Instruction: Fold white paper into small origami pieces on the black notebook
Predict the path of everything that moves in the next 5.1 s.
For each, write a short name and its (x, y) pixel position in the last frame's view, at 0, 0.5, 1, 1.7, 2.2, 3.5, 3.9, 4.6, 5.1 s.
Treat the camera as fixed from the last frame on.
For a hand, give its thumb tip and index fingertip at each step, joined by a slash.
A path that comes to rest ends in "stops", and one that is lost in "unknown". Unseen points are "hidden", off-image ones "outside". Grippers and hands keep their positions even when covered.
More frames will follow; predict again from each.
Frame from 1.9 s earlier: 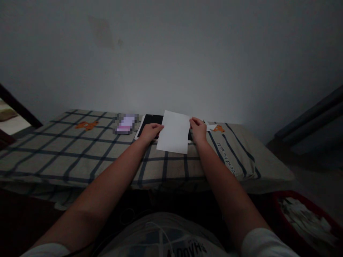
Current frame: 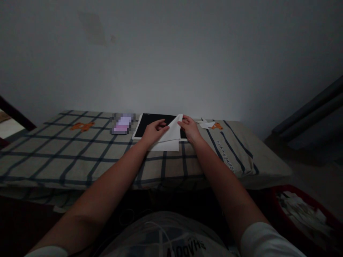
white paper sheet: (169, 136) (168, 133) (166, 135) (164, 141) (163, 143) (164, 144) (164, 144) (164, 144) (167, 133)
left hand: (170, 128)/(167, 122) (165, 125)/(164, 126) (163, 123)/(163, 125) (160, 123)/(161, 125) (159, 121)/(161, 122) (157, 119)/(157, 121) (156, 120)/(157, 121) (155, 119)/(155, 120) (163, 127)/(161, 129)
right hand: (178, 122)/(180, 117) (177, 122)/(175, 125) (173, 129)/(173, 131) (171, 133)/(171, 135) (170, 137)/(170, 138) (170, 137)/(171, 137) (170, 138)/(170, 138) (171, 137)/(170, 137) (174, 128)/(173, 128)

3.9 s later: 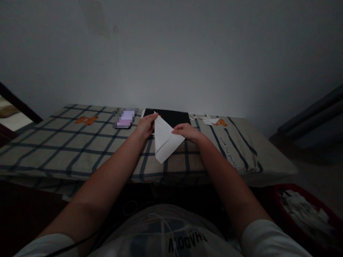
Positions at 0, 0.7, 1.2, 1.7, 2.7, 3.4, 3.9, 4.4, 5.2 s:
white paper sheet: (166, 139) (166, 139) (169, 128) (168, 128) (174, 117) (169, 123) stops
left hand: (159, 115)/(159, 116) (158, 114)/(158, 115) (166, 122)/(163, 124) (165, 121)/(162, 123) (174, 130)/(175, 120) (164, 127)/(172, 128) (161, 131)/(167, 127) (163, 129)/(166, 129) (163, 128)/(165, 127)
right hand: (172, 133)/(172, 133) (173, 132)/(172, 133) (177, 124)/(176, 124) (177, 124)/(177, 125) (179, 120)/(179, 119) (178, 125)/(175, 122) (177, 126)/(173, 125) (177, 127)/(173, 126) (182, 125)/(173, 123)

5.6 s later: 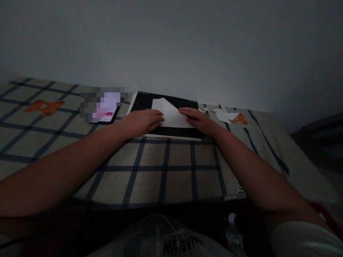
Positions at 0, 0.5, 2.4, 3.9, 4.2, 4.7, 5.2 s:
right hand: (188, 120)/(177, 113) (185, 120)/(180, 116) (184, 124)/(179, 118) (189, 127)/(184, 122) (191, 128)/(187, 124) (192, 128)/(189, 127) (188, 126)/(184, 119)

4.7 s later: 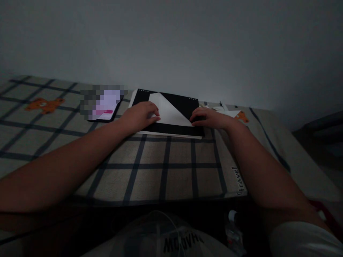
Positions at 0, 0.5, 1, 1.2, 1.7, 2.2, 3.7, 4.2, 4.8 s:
right hand: (192, 126)/(189, 124) (189, 124)/(185, 116) (186, 123)/(177, 119) (186, 123)/(177, 118) (186, 122)/(177, 118) (186, 123)/(175, 124) (190, 124)/(181, 128) (192, 124)/(185, 129) (197, 123)/(187, 129)

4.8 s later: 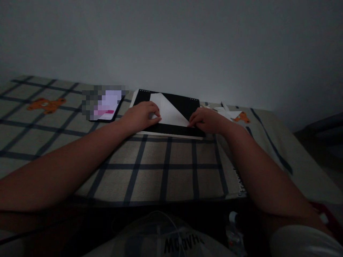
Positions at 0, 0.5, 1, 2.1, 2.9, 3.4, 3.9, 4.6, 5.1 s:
left hand: (161, 119)/(159, 118) (161, 119)/(159, 118) (161, 119)/(158, 118) (161, 119)/(160, 116) (167, 120)/(164, 121) stops
right hand: (198, 124)/(187, 129) (199, 124)/(190, 129) (198, 124)/(189, 128) (197, 124)/(189, 129) (196, 124)/(189, 128) (192, 123)/(186, 127) (194, 120)/(188, 125) (196, 118)/(186, 121) (192, 116)/(183, 118)

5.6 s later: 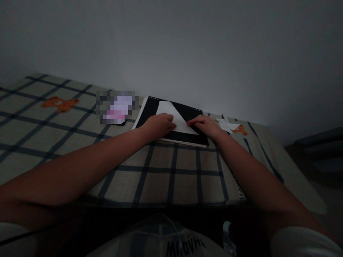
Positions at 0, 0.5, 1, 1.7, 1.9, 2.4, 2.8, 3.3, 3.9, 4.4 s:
left hand: (175, 127)/(171, 129) (174, 127)/(172, 129) (174, 127)/(172, 129) (174, 127)/(172, 129) (174, 126)/(172, 129) (174, 127)/(172, 129) (171, 125)/(166, 126) (175, 135)/(176, 129) (177, 141)/(175, 125) (177, 144)/(177, 125)
right hand: (194, 124)/(186, 124) (189, 119)/(182, 120) (183, 113)/(177, 115) (177, 107)/(171, 108) (176, 107)/(169, 106) (177, 114)/(170, 112) (184, 127)/(179, 124) (186, 128)/(182, 127) (183, 132)/(179, 129) (183, 131)/(177, 128)

